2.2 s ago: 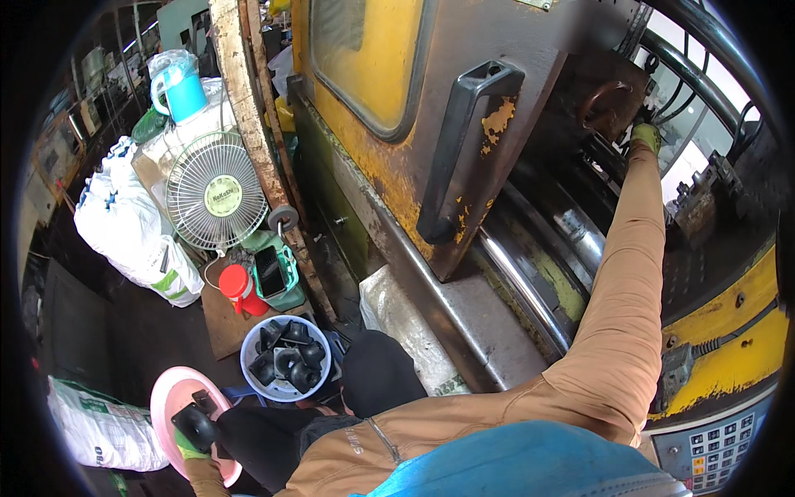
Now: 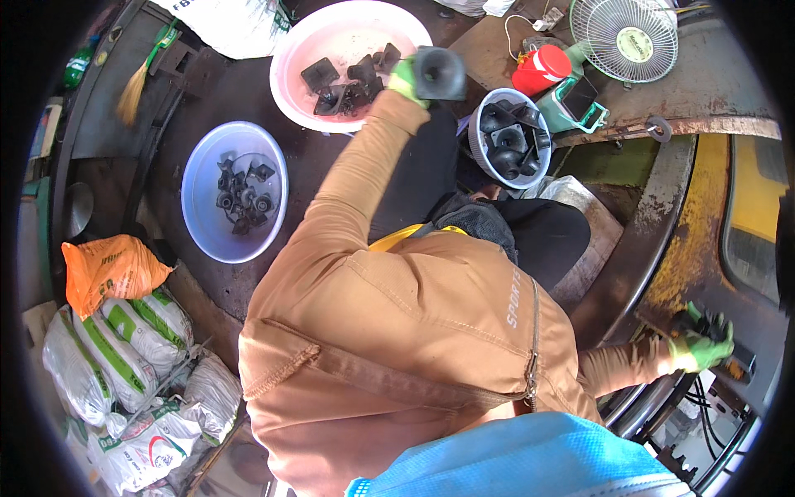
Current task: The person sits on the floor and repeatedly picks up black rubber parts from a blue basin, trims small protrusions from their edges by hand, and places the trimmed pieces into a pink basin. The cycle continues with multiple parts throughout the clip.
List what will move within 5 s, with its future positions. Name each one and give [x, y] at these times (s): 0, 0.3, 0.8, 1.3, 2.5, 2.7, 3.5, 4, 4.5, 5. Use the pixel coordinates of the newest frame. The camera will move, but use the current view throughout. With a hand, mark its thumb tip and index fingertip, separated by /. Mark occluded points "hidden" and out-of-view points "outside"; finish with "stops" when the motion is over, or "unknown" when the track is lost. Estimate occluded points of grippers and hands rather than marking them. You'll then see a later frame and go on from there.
black horn-shaped part with square flange: [439, 73] [515, 143] [490, 163] [478, 140] [480, 144] [480, 148] [475, 150] [477, 147] [557, 173] [543, 181]
trimming knife with black and green handle: [698, 321] [699, 324] [673, 385] [666, 404] [669, 402] [668, 403] [668, 402] [664, 404] [585, 241] [552, 233]
yellow sliding machine door with window: [727, 255] [720, 265] [698, 306] [683, 338] stops
left hand: [439, 67]/[444, 62] [504, 124]/[516, 126] [491, 147]/[498, 149] [479, 132]/[489, 131] [490, 154]/[498, 145] [496, 152]/[503, 147] [492, 162]/[497, 153] [491, 152]/[498, 145] [562, 181]/[559, 132] [552, 135]/[574, 155]
right hand: [724, 325]/[730, 321] [719, 355]/[726, 337] [692, 421]/[705, 396] [679, 449]/[684, 439] [682, 443]/[688, 434] [682, 443]/[688, 434] [683, 444]/[687, 435] [677, 449]/[684, 438] [606, 227]/[601, 216] [567, 186]/[562, 177]

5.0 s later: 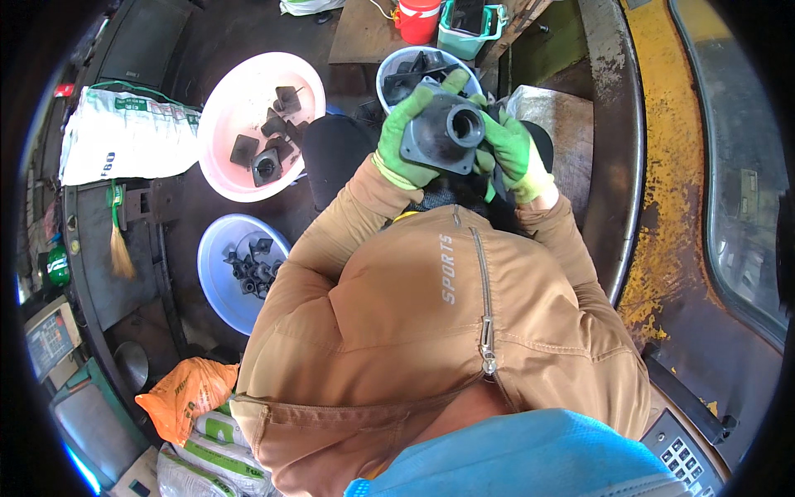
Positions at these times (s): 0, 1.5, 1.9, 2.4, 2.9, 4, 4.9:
black horn-shaped part with square flange: [445, 130] [433, 128] [447, 116] [504, 125] [457, 148] [441, 132] [490, 149]
trimming knife with black and green handle: [494, 171] [478, 133] [468, 139] hidden hidden [472, 129] [503, 203]
left hand: [418, 81]/[462, 80] [408, 98]/[434, 71] [413, 115]/[416, 58] [462, 153]/[465, 59] [420, 94]/[464, 103] [398, 107]/[428, 51] [438, 143]/[403, 63]
right hand: [477, 115]/[470, 108] [469, 137]/[461, 117] [462, 137]/[445, 138] [474, 106]/[451, 76] [475, 125]/[451, 103] [464, 151]/[462, 124] [487, 133]/[462, 153]

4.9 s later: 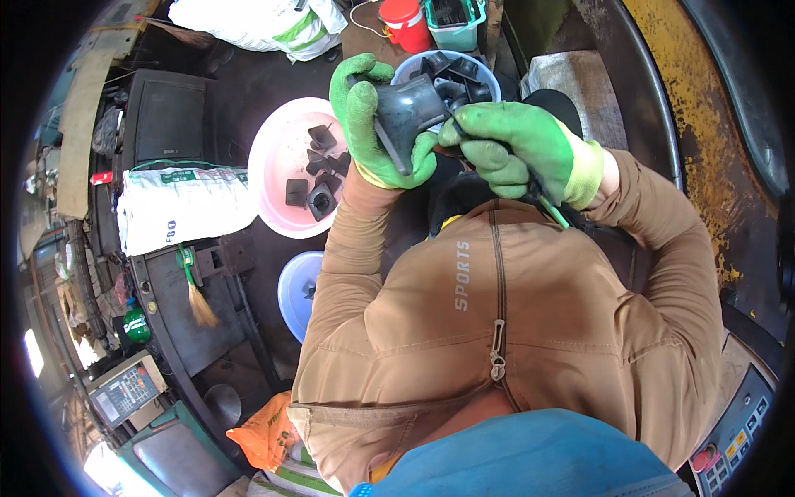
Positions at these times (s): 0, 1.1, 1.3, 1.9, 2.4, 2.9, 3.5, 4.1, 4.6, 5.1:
black horn-shaped part with square flange: [405, 112] [332, 302] [327, 301] hidden hidden hidden hidden hidden hidden hidden
black horn-shaped part with square flange: hidden [443, 98] [443, 98] [443, 98] [443, 98] [449, 107] [454, 105] [480, 119] [488, 143] [486, 102]
trimming knife with black and green handle: [512, 168] [544, 123] [546, 124] [554, 131] [544, 133] [542, 137] [511, 122] hidden hidden hidden
left hand: [438, 132]/[362, 76] [354, 293]/[349, 289] [314, 245]/[309, 240] [311, 210]/[310, 208] [384, 107]/[382, 100] [442, 100]/[444, 96] [477, 121]/[451, 76] [515, 137]/[481, 91] [509, 167]/[509, 121] [475, 134]/[474, 64]
right hand: [470, 107]/[455, 133] [527, 97]/[515, 97] [535, 106]/[518, 100] [550, 113]/[530, 100] [539, 111]/[520, 108] [531, 115]/[516, 111] [494, 89]/[481, 89] [474, 135]/[462, 104] [502, 167]/[470, 127] [465, 136]/[455, 95]

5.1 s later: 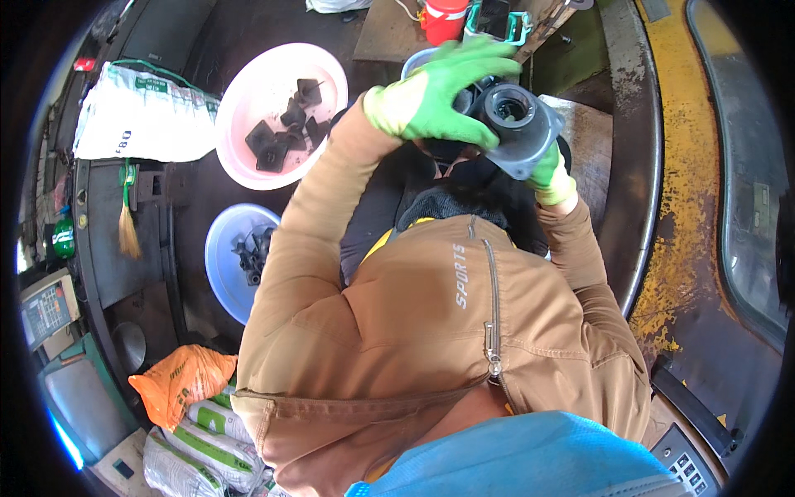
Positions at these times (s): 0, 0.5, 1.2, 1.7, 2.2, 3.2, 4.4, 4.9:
black horn-shaped part with square flange: [518, 122] [507, 130] [509, 150] [507, 126] [504, 139] [459, 100] [452, 125] [452, 102]
trimming knife with black and green handle: hidden hidden hidden hidden hidden [529, 144] [507, 128] [497, 136]
left hand: [493, 146]/[522, 84] [523, 153]/[517, 108] [513, 177]/[528, 140] [498, 163]/[521, 99] [518, 165]/[521, 120] [464, 89]/[467, 74] [428, 94]/[468, 83] [437, 113]/[442, 57]
right hand: [477, 144]/[484, 102] [475, 145]/[478, 103] [491, 168]/[477, 138] [476, 153]/[475, 107] [478, 160]/[477, 116] [534, 104]/[504, 101] [507, 134]/[492, 111] [489, 128]/[472, 123]

